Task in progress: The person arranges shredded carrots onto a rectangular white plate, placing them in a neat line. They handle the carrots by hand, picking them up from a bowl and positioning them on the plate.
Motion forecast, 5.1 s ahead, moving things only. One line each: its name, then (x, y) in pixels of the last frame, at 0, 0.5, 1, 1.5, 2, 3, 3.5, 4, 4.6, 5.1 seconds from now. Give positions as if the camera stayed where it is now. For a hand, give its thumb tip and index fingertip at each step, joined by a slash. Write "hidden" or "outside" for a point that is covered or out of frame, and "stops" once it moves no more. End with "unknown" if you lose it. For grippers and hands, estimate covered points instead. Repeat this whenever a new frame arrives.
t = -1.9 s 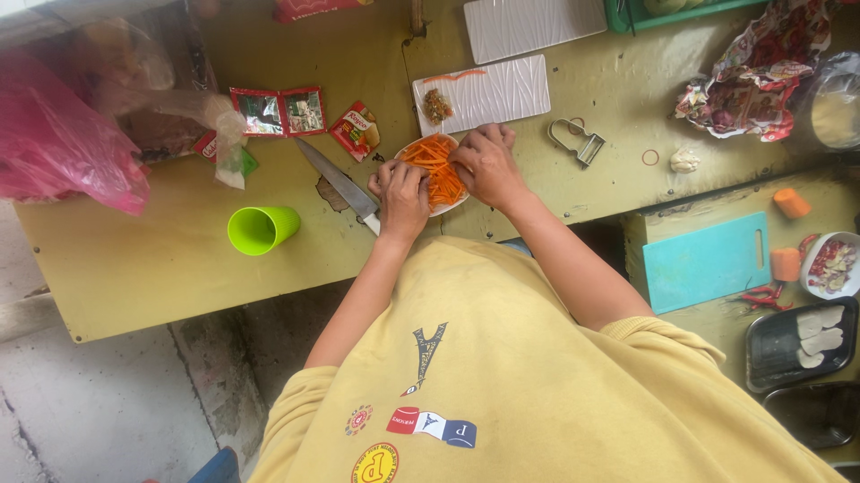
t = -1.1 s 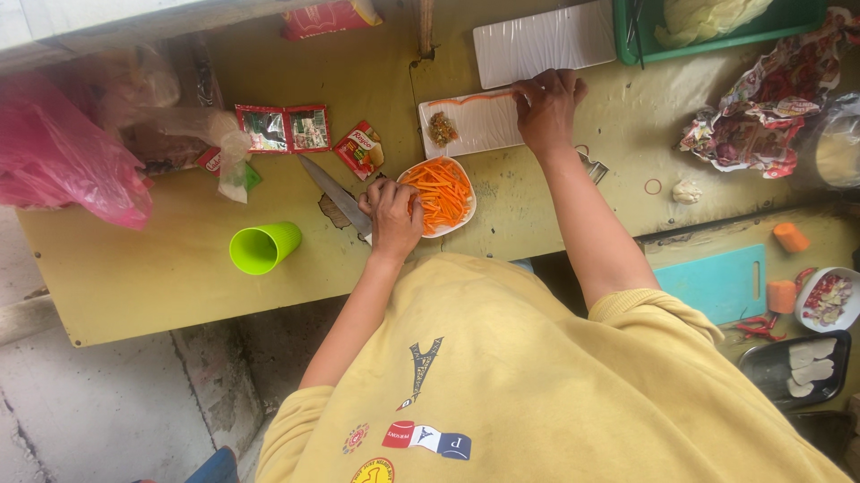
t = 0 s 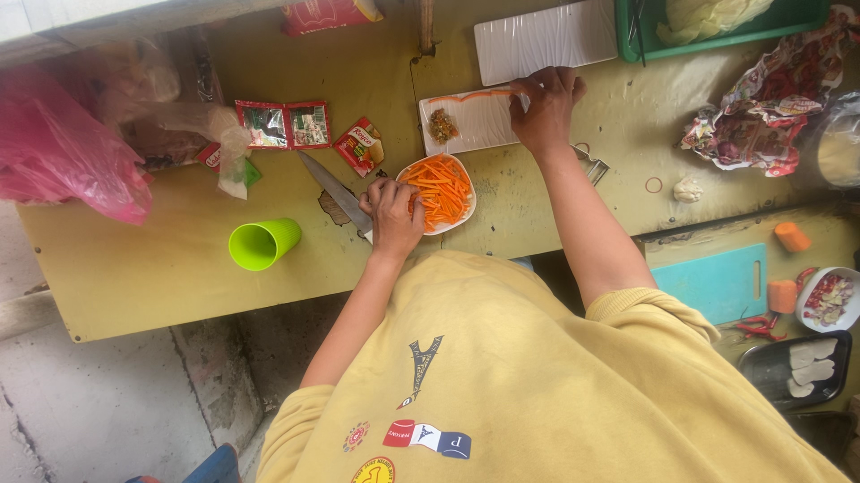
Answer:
thin orange carrot strip: hidden hidden hidden hidden hidden hidden hidden hidden (454, 186) (551, 85)
left hand: (417, 200)/(415, 193) (416, 202)/(414, 194) (416, 201)/(414, 193) (417, 202)/(416, 195) (418, 202)/(412, 189) (417, 212)/(415, 202) (417, 205)/(416, 196) (426, 208)/(425, 197) (431, 201)/(428, 174) (480, 166)/(480, 149)
right hand: (518, 98)/(515, 89) (521, 93)/(519, 92) (520, 96)/(514, 90) (514, 96)/(511, 92) (474, 138)/(474, 123) (441, 204)/(439, 192) (445, 198)/(445, 195) (451, 205)/(450, 195) (466, 190)/(466, 188) (567, 95)/(564, 89)

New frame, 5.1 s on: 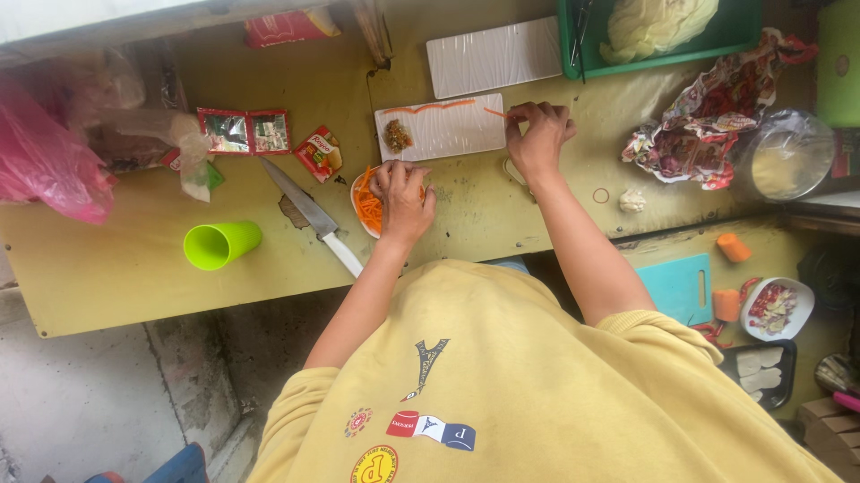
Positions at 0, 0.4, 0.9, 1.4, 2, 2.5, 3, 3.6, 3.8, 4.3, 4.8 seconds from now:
thin orange carrot strip: (497, 113) (507, 98) (511, 101) (511, 96) (515, 90) (510, 93) (511, 96) (515, 98) (512, 96) stops
left hand: (430, 190)/(428, 174) (465, 167)/(463, 149) (444, 150)/(440, 135) (423, 132)/(418, 115) (419, 151)/(414, 132) (421, 152)/(414, 135) (417, 155)/(410, 138) (414, 167)/(406, 152) (412, 167)/(404, 152) (405, 156)/(398, 141) (412, 112)/(411, 103)
right hand: (513, 122)/(510, 117) (529, 95)/(524, 98) (526, 103)/(525, 102) (529, 101)/(528, 101) (528, 104)/(527, 106) (523, 107)/(520, 101) (524, 109)/(522, 103) (528, 108)/(527, 105) (530, 105)/(526, 104) (535, 95)/(531, 98) (513, 97)/(514, 88)

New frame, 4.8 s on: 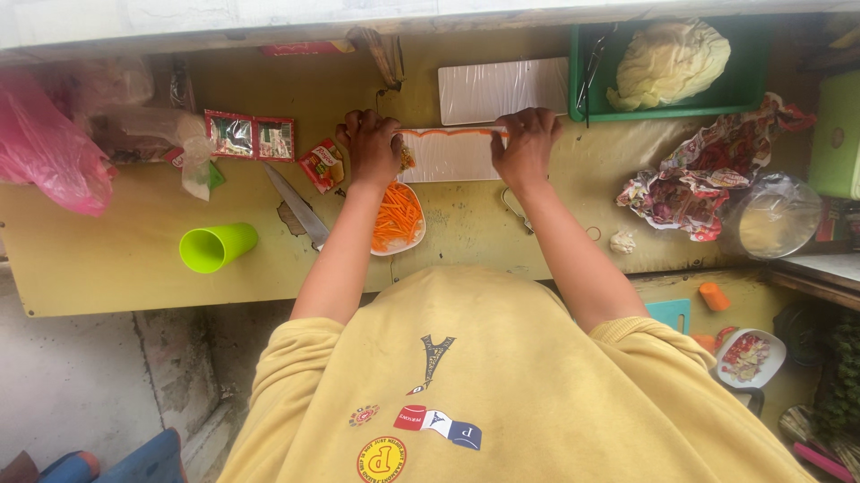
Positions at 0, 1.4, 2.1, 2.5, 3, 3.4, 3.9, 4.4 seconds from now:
thin orange carrot strip: (464, 130) hidden (457, 129) (458, 129) (489, 131) (486, 131) (462, 126) (462, 126)
left hand: (396, 139)/(396, 130) (396, 134)/(393, 130) (433, 132)/(432, 130) (436, 131)/(433, 128) (463, 137)/(461, 132) (463, 134)/(462, 133) (439, 142)/(438, 132) (340, 215)/(335, 200)
right hand: (496, 136)/(498, 128) (438, 136)/(442, 126) (466, 134)/(462, 130) (468, 137)/(466, 126) (512, 135)/(509, 127) (509, 134)/(506, 127) (506, 151)/(510, 135) (408, 221)/(407, 202)

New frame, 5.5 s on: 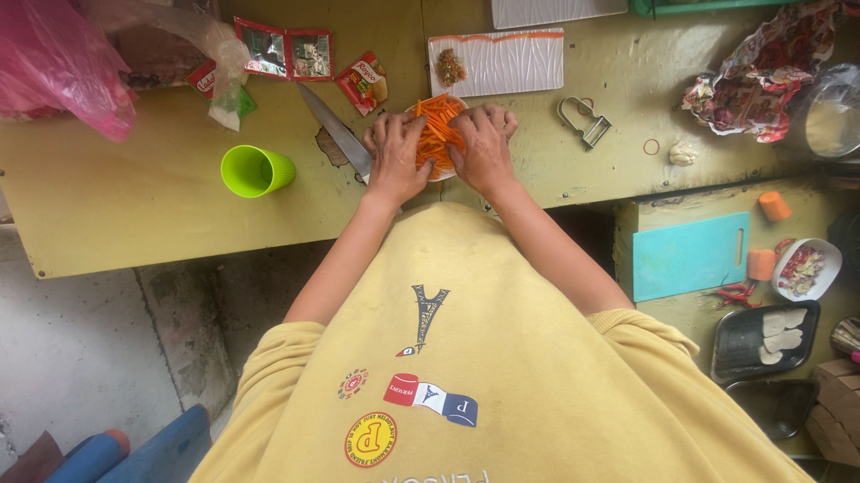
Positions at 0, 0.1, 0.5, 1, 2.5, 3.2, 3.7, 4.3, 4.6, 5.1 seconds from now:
small pale vegetable piece: hidden hidden hidden hidden (456, 91) (462, 42) (457, 48) stops
left hand: (430, 161)/(423, 118) (437, 171)/(424, 120) (434, 165)/(422, 118) (433, 164)/(420, 117) (448, 103)/(444, 103) (441, 75)/(439, 50) (430, 92)/(427, 69) (461, 168)/(473, 138) (450, 149)/(455, 136) (444, 150)/(452, 136)
right hand: (452, 148)/(450, 125) (453, 158)/(454, 147) (444, 170)/(460, 174) (446, 168)/(460, 170) (467, 100)/(465, 97) (469, 56)/(476, 49) (492, 62)/(497, 66) (480, 160)/(477, 143) (475, 164)/(480, 151) (471, 156)/(473, 147)

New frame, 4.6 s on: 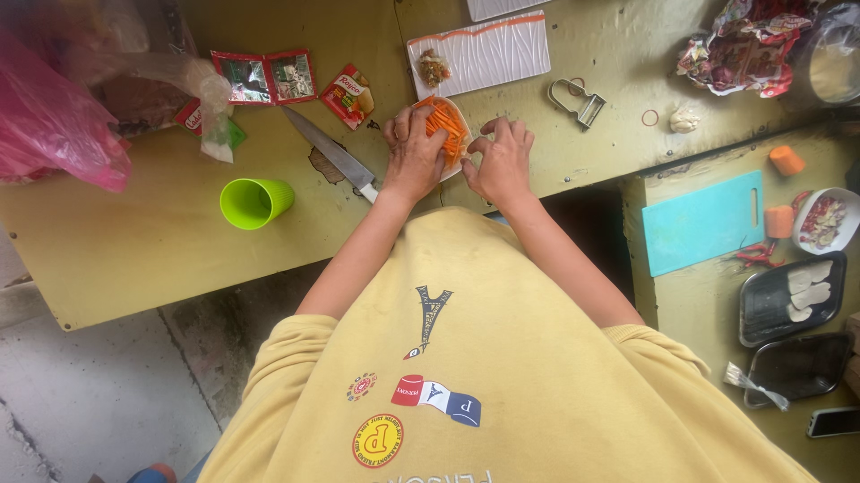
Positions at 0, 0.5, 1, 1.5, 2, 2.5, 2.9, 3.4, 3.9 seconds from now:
small pale vegetable piece: hidden hidden (463, 140) (453, 134) (441, 86) (435, 71) (445, 69) (438, 66) (438, 66)
left hand: (440, 152)/(443, 139) (435, 154)/(441, 139) (445, 150)/(448, 133) (448, 132)/(443, 130) (435, 87)/(429, 84) (427, 75)/(420, 70) (425, 71)/(420, 62) (433, 129)/(434, 106) (434, 163)/(433, 140)
right hand: (467, 164)/(470, 151) (463, 157)/(464, 148) (469, 146)/(469, 133) (458, 143)/(459, 133) (454, 86)/(456, 79) (450, 66)/(451, 63) (460, 68)/(460, 65) (470, 127)/(464, 114) (458, 158)/(453, 141)

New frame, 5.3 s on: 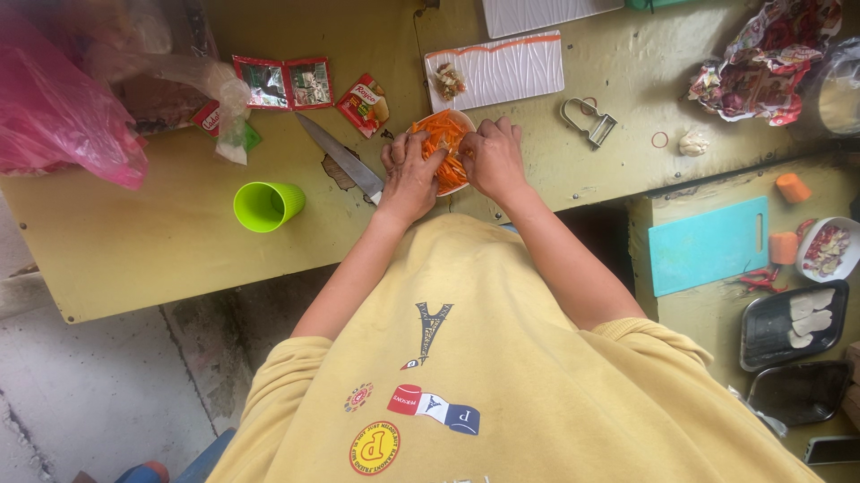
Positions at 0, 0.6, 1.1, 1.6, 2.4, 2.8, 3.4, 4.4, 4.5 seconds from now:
pale cabbage strip: hidden (452, 148) (451, 151) (461, 153) (570, 56) (569, 46) (561, 47) (558, 37) (557, 36)
left hand: (429, 179)/(445, 152) (453, 157)/(447, 146) (442, 156)/(436, 154) (449, 149)/(445, 147) (449, 132)/(447, 126) stops
right hand: (467, 157)/(464, 151) (456, 156)/(458, 149) (459, 154)/(462, 146) (469, 155)/(471, 151) (578, 66)/(580, 64) (576, 56)/(578, 55) (578, 50)/(576, 48) (580, 32)/(577, 34) (579, 29)/(577, 30)

